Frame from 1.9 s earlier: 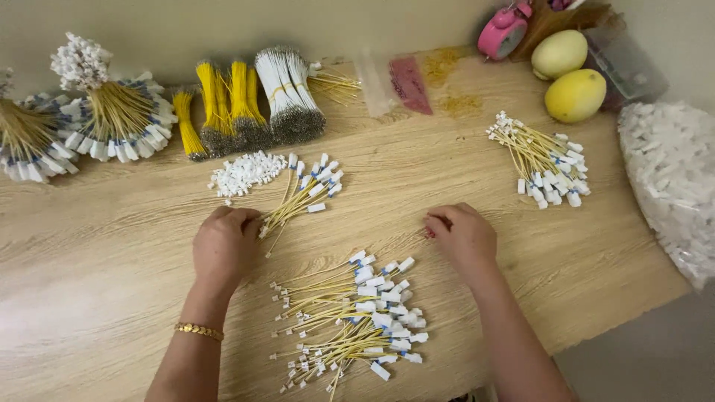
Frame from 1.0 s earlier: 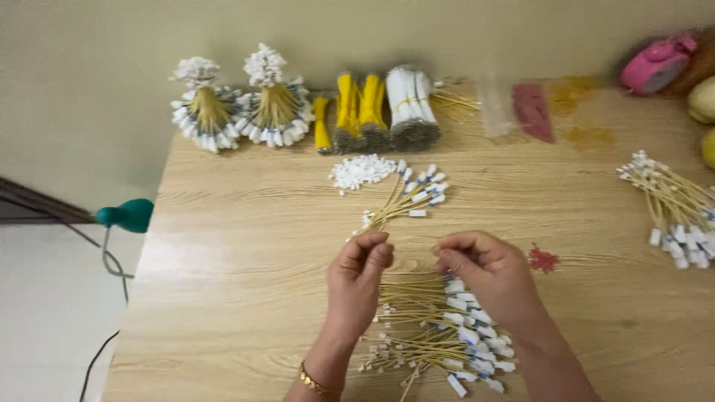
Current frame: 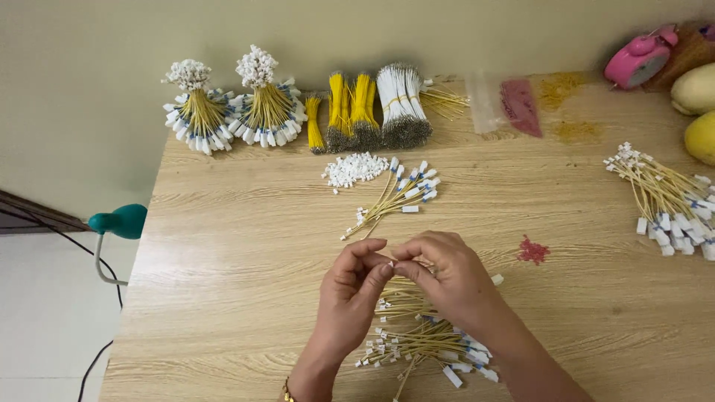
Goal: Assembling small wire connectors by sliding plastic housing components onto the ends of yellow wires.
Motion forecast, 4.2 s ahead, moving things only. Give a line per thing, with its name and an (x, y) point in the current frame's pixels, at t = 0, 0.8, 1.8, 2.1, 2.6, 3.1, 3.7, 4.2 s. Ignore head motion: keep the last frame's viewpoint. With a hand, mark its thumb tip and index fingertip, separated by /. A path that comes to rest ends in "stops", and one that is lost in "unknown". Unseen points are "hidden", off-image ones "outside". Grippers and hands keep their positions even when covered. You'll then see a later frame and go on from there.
yellow wire with white connector: (436, 271) (438, 277) (434, 296) (434, 296) hidden hidden hidden hidden
yellow wire with white connector: hidden hidden (383, 199) (382, 198) (378, 202) (383, 221) (435, 267) (434, 271)
left hand: (385, 267)/(384, 245) (383, 283)/(383, 259) (366, 234)/(353, 221) (365, 228)/(359, 223) (357, 221)/(356, 214) (357, 236)/(361, 229) (378, 261)/(373, 244) (377, 266)/(373, 249)
right hand: (398, 266)/(401, 257) (397, 282)/(391, 273) (521, 243)/(530, 244) (532, 231)/(541, 234) (468, 238)/(461, 231) (404, 252)/(397, 241) (393, 260)/(390, 249) (393, 265)/(396, 259)

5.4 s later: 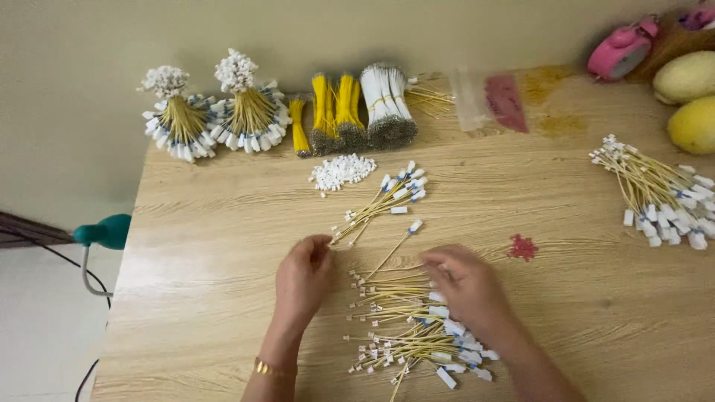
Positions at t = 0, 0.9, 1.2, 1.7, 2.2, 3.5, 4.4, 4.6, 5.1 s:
yellow wire with white connector: hidden (362, 210) (374, 249) (377, 240) (383, 255) (413, 271) (409, 278) (409, 280) (417, 279)
left hand: (332, 252)/(327, 241) (323, 238)/(321, 230) (326, 252)/(331, 243) (336, 261)/(336, 248) (346, 263)/(349, 254) (357, 268)/(353, 255) (362, 280)/(358, 263) (356, 281)/(352, 261) (363, 291)/(363, 270)
right hand: (426, 270)/(422, 261) (508, 231)/(517, 232) (518, 225)/(525, 226) (503, 229)/(510, 224) (514, 214)/(515, 215) (377, 269)/(375, 257) (372, 285)/(373, 277) (372, 286)/(370, 279) (383, 291)/(377, 282)

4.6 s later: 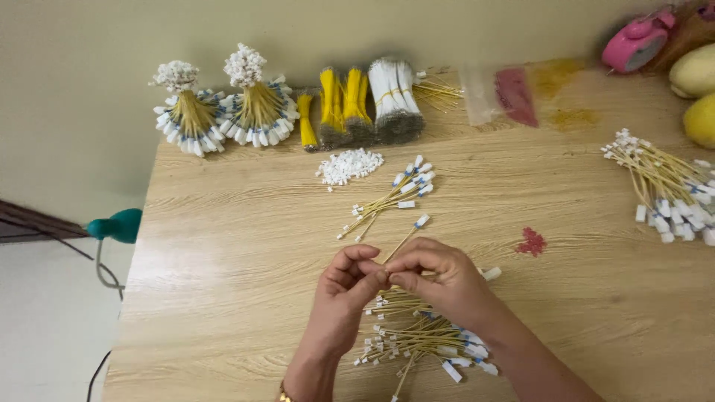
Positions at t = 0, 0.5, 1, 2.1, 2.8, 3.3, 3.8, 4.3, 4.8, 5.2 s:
yellow wire with white connector: hidden hidden hidden (377, 212) (430, 264) (430, 273) (431, 276) (431, 275) (430, 290) (430, 290)
left hand: (378, 274)/(374, 254) (384, 284)/(385, 264) (360, 262)/(355, 252) (341, 235)/(337, 232) (362, 256)/(365, 248) (373, 270)/(366, 250) (375, 274)/(369, 251) (374, 284)/(372, 260) (350, 247)/(344, 240) (354, 234)/(341, 222)
right hand: (394, 278)/(392, 272) (406, 284)/(399, 275) (518, 252)/(522, 243) (495, 261)/(487, 256) (395, 260)/(390, 251) (385, 274)/(382, 264) (392, 279)/(387, 273) (393, 286)/(388, 279) (514, 253)/(524, 248) (525, 246)/(530, 245)

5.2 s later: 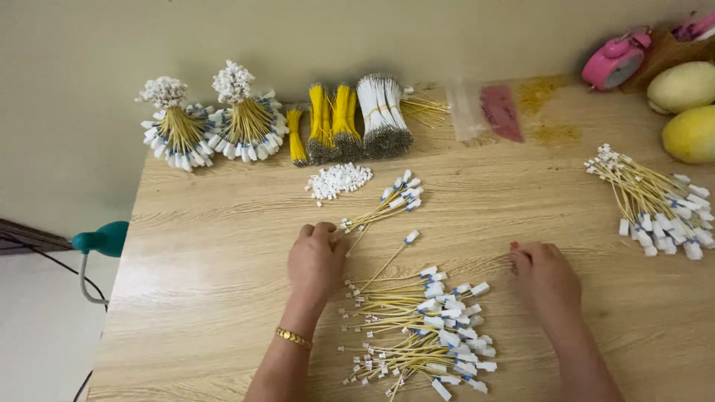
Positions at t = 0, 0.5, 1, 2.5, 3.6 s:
yellow wire with white connector: (371, 214) (377, 209) (367, 209) (440, 273) (447, 286)
left hand: (345, 241)/(332, 230) (340, 232)/(337, 231) (326, 228)/(326, 218) (389, 264)/(388, 252) (388, 290)/(389, 263)
right hand: (514, 252)/(519, 251) (518, 252)/(516, 246) (506, 253)/(499, 249) (420, 268)/(415, 261) (408, 292)/(413, 287)

